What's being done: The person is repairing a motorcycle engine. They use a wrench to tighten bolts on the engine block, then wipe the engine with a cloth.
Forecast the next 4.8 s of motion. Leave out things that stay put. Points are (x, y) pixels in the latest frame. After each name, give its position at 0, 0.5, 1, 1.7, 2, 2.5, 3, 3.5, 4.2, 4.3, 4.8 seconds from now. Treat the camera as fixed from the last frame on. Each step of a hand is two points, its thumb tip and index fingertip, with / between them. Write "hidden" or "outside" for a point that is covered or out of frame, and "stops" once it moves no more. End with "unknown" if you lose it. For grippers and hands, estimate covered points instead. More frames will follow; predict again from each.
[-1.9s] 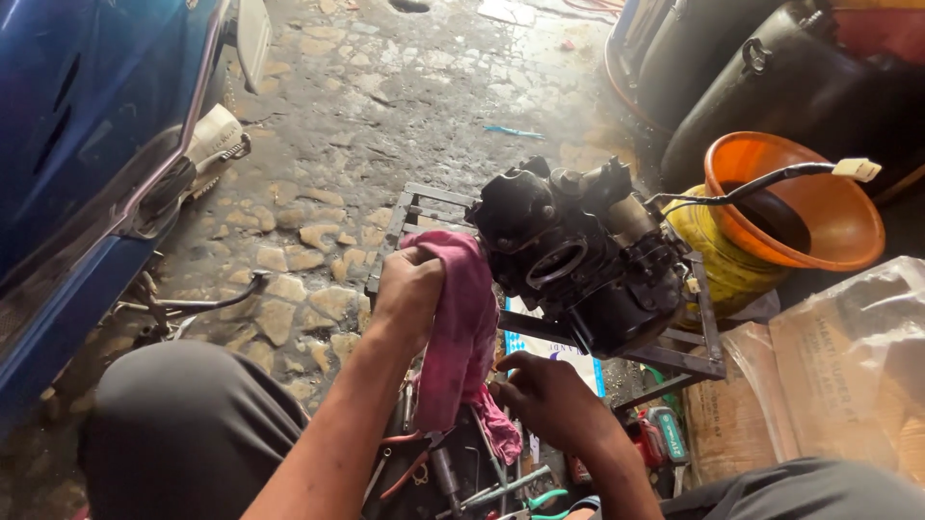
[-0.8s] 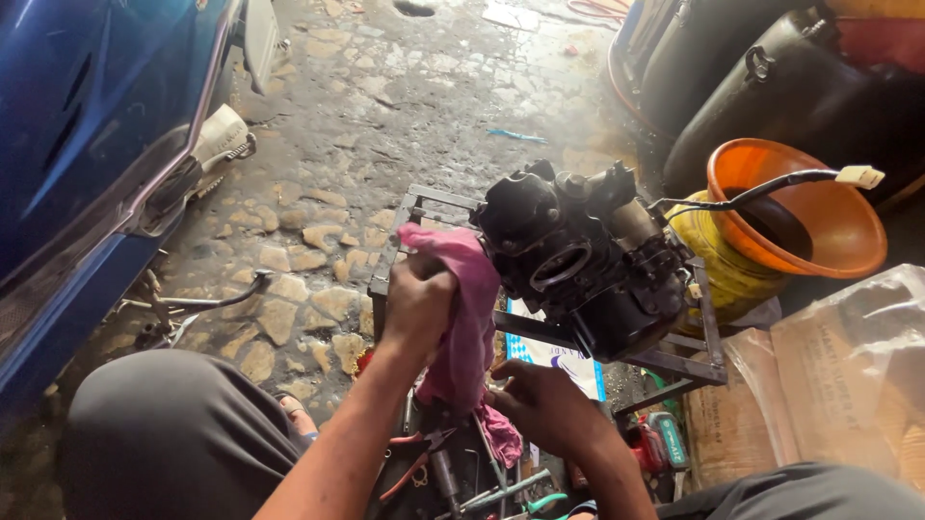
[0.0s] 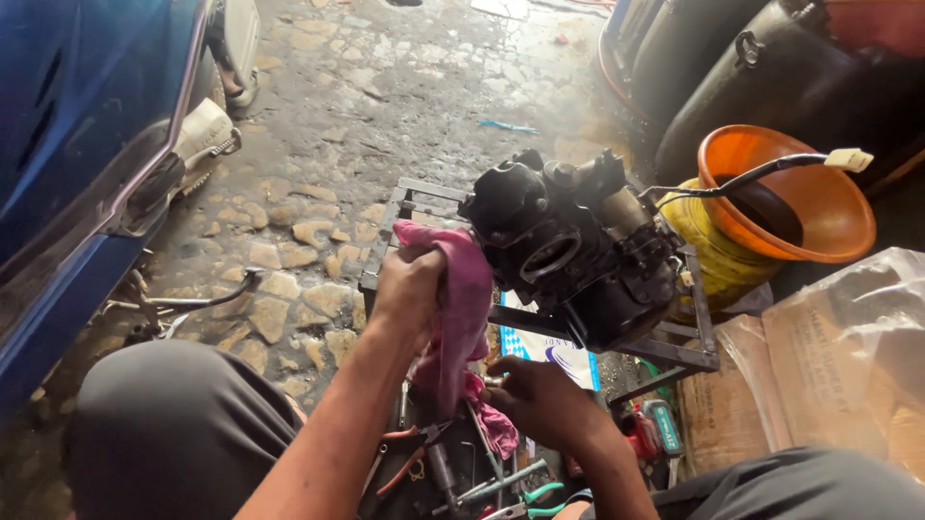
pink cloth: (458, 311) (464, 308) (460, 307) (462, 309) (462, 321) (466, 317) (468, 315) (468, 314) (459, 298) (470, 294) (474, 324)
left hand: (449, 251)/(458, 249) (454, 258)/(460, 259) (446, 253)/(457, 250) (461, 258)/(464, 259) (473, 271)/(472, 259) (476, 261)/(479, 256) (470, 268)/(476, 256) (467, 260)/(470, 252) (468, 263)/(469, 247) (470, 260)/(470, 250) (484, 267)/(488, 260)
right hand: (487, 395)/(491, 377) (487, 402)/(493, 386) (488, 406)/(495, 389) (478, 410)/(487, 385) (479, 411)/(488, 389) (481, 408)/(491, 383) (492, 405)/(500, 391) (492, 403)/(499, 384) (477, 373)/(495, 342) (483, 353)/(498, 322) (487, 334)/(481, 340)

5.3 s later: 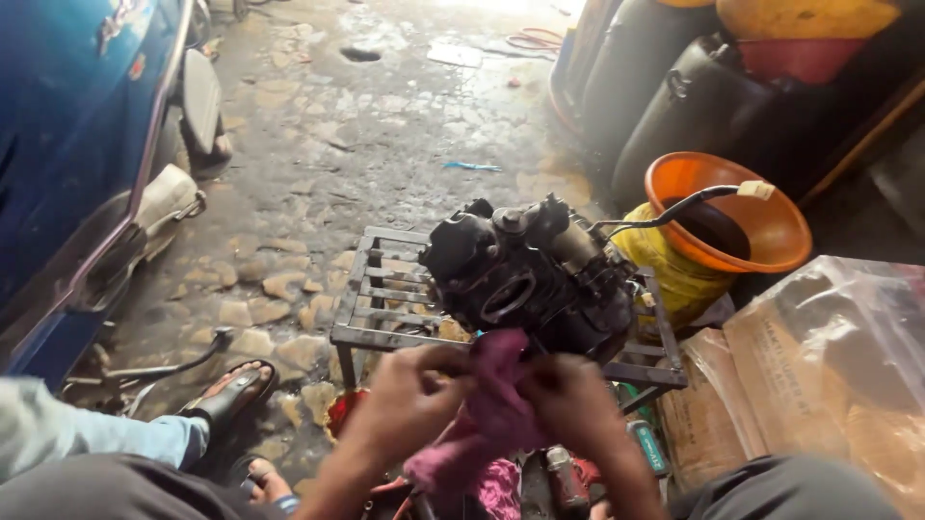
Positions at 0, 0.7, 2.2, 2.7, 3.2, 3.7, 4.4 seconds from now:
pink cloth: (484, 412) (546, 311) (514, 298) (512, 303) (532, 292) (528, 296) hidden
small metal bolt: hidden (426, 285) (388, 383) (396, 325) (428, 270) hidden hidden
left hand: (466, 383)/(471, 367) (423, 292)/(423, 278) (386, 384)/(399, 401) (395, 319)/(409, 324) (435, 279)/(431, 270) (445, 291)/(438, 288) unknown
right hand: (525, 382)/(521, 376) (511, 232)/(481, 217) (512, 211)/(502, 202) (476, 199)/(505, 215) (499, 206)/(486, 202) (527, 223)/(552, 236) outside

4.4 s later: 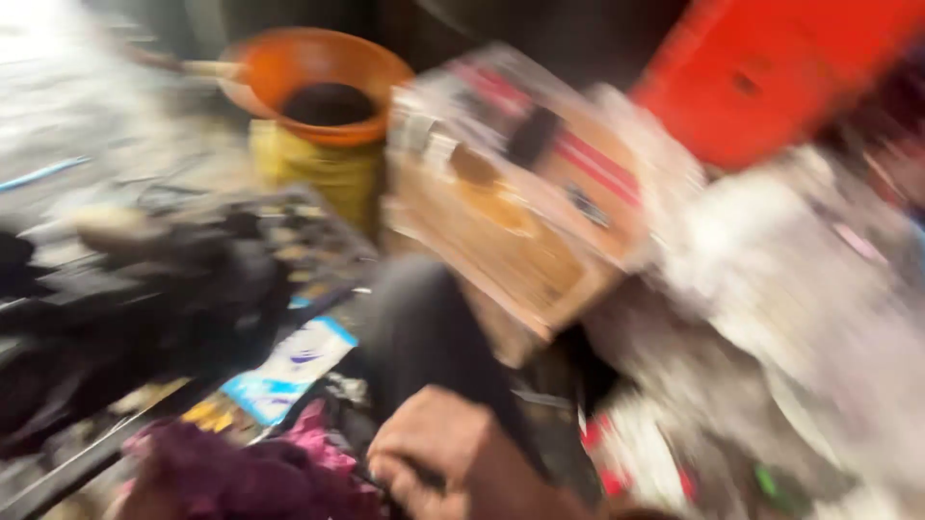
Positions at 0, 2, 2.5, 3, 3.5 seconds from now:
pink cloth: hidden (218, 466) (279, 477) (331, 493) (247, 448)
right hand: (381, 472)/(382, 463) (605, 307)/(601, 319) (317, 334)/(305, 336) (287, 511)/(329, 474) (284, 406)/(261, 400)

